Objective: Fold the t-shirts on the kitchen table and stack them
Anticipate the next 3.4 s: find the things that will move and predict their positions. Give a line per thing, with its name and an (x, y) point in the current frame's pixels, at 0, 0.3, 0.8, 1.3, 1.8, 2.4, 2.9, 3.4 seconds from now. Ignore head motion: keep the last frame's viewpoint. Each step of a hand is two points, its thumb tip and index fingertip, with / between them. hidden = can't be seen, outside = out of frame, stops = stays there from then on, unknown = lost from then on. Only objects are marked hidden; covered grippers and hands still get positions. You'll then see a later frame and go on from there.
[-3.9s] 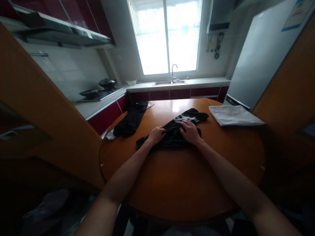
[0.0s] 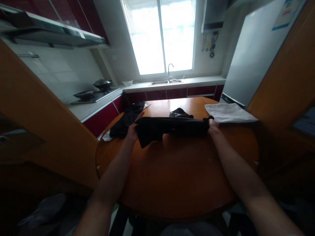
black Nike t-shirt: (173, 125) (179, 145) (181, 148) (171, 140) (171, 145) (173, 143) (172, 156) (173, 158)
left hand: (140, 123)/(144, 115) (148, 125)/(156, 123) (176, 141)/(178, 136) (156, 131)/(158, 130) (163, 134)/(165, 129) (165, 129)/(166, 130) (169, 136)/(168, 132) (170, 132)/(171, 128)

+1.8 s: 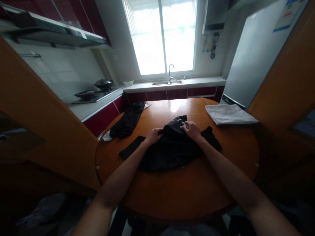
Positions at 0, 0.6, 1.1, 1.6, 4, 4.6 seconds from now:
black Nike t-shirt: (171, 146) (173, 144) (172, 156) (173, 159) (165, 137) (166, 136)
left hand: (163, 134)/(165, 130) (165, 130)/(166, 130) (169, 136)/(168, 132) (170, 133)/(171, 129) unknown
right hand: (183, 127)/(184, 125) (189, 124)/(189, 123) (179, 133)/(185, 137) (182, 134)/(181, 132) (171, 128)/(177, 124) (176, 128)/(179, 124)

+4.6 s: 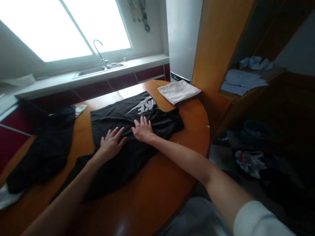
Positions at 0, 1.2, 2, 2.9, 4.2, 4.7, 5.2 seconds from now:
black Nike t-shirt: (126, 141) (129, 131) (134, 139) (134, 139) (134, 139) (137, 139) (136, 142)
left hand: (126, 136)/(123, 128) (135, 147)/(139, 146) (144, 150)/(147, 139) (136, 145)/(133, 135) (127, 147)/(123, 138) (80, 164)/(78, 159) (69, 196)/(65, 200)
right hand: (133, 127)/(137, 120) (182, 123)/(182, 127) (176, 123)/(172, 117) (178, 120)/(175, 114) (151, 141)/(145, 133) (138, 147)/(133, 139) (139, 146)/(135, 140)

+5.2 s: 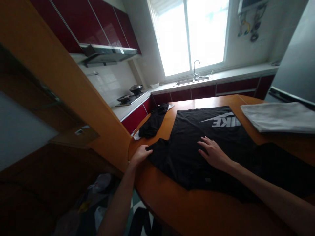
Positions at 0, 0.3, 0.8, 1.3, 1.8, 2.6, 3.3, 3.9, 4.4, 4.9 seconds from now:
left hand: (153, 151)/(151, 152) (165, 141)/(163, 139) (178, 139)/(182, 139) (176, 138)/(179, 132) (184, 144)/(185, 138) (180, 140)/(182, 133) (185, 145)/(186, 137) (191, 149)/(193, 138) (194, 156)/(197, 145) (194, 156)/(197, 145)
right hand: (200, 150)/(198, 143) (201, 149)/(198, 144) (193, 161)/(188, 155) (187, 178)/(181, 164) (187, 174)/(182, 164) (186, 176)/(179, 163) (162, 193)/(162, 174) (214, 159)/(209, 153) (307, 166)/outside (258, 138)/(262, 138)

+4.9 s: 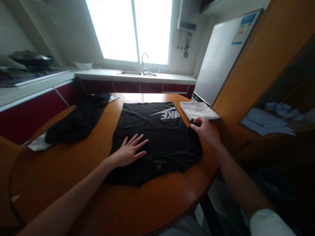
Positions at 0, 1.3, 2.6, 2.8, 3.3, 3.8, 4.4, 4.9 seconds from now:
left hand: (145, 152)/(148, 140) (139, 144)/(139, 136) (139, 143)/(131, 134) (142, 145)/(134, 134) (136, 141)/(129, 133) (138, 142)/(130, 134) (138, 141)/(131, 133) (135, 138)/(132, 128)
right hand: (191, 126)/(192, 125) (177, 140)/(176, 132) (171, 137)/(174, 130) (171, 137)/(173, 130) (171, 137)/(173, 130) (173, 137)/(175, 130) (173, 136)/(175, 130) (177, 132)/(176, 127)

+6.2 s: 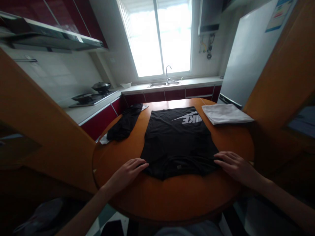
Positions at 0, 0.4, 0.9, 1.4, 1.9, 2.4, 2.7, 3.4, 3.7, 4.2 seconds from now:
black Nike t-shirt: (176, 139) (175, 144) (173, 142) (172, 136) stops
left hand: (138, 169)/(149, 166) (135, 176)/(143, 178) (134, 156)/(137, 154) (142, 139)/(142, 138) (145, 137)/(144, 135) (164, 141)/(165, 135) (166, 141)/(166, 134) (172, 146)/(171, 137) (171, 144)/(170, 136) (166, 142)/(164, 135)
right hand: (224, 164)/(214, 163) (226, 168)/(221, 169) (211, 135)/(210, 135) (197, 127)/(198, 127) (197, 127)/(197, 127) (185, 135)/(185, 129) (182, 136)/(183, 129) (190, 135)/(192, 128) (191, 133)/(194, 128) (178, 140)/(178, 133)

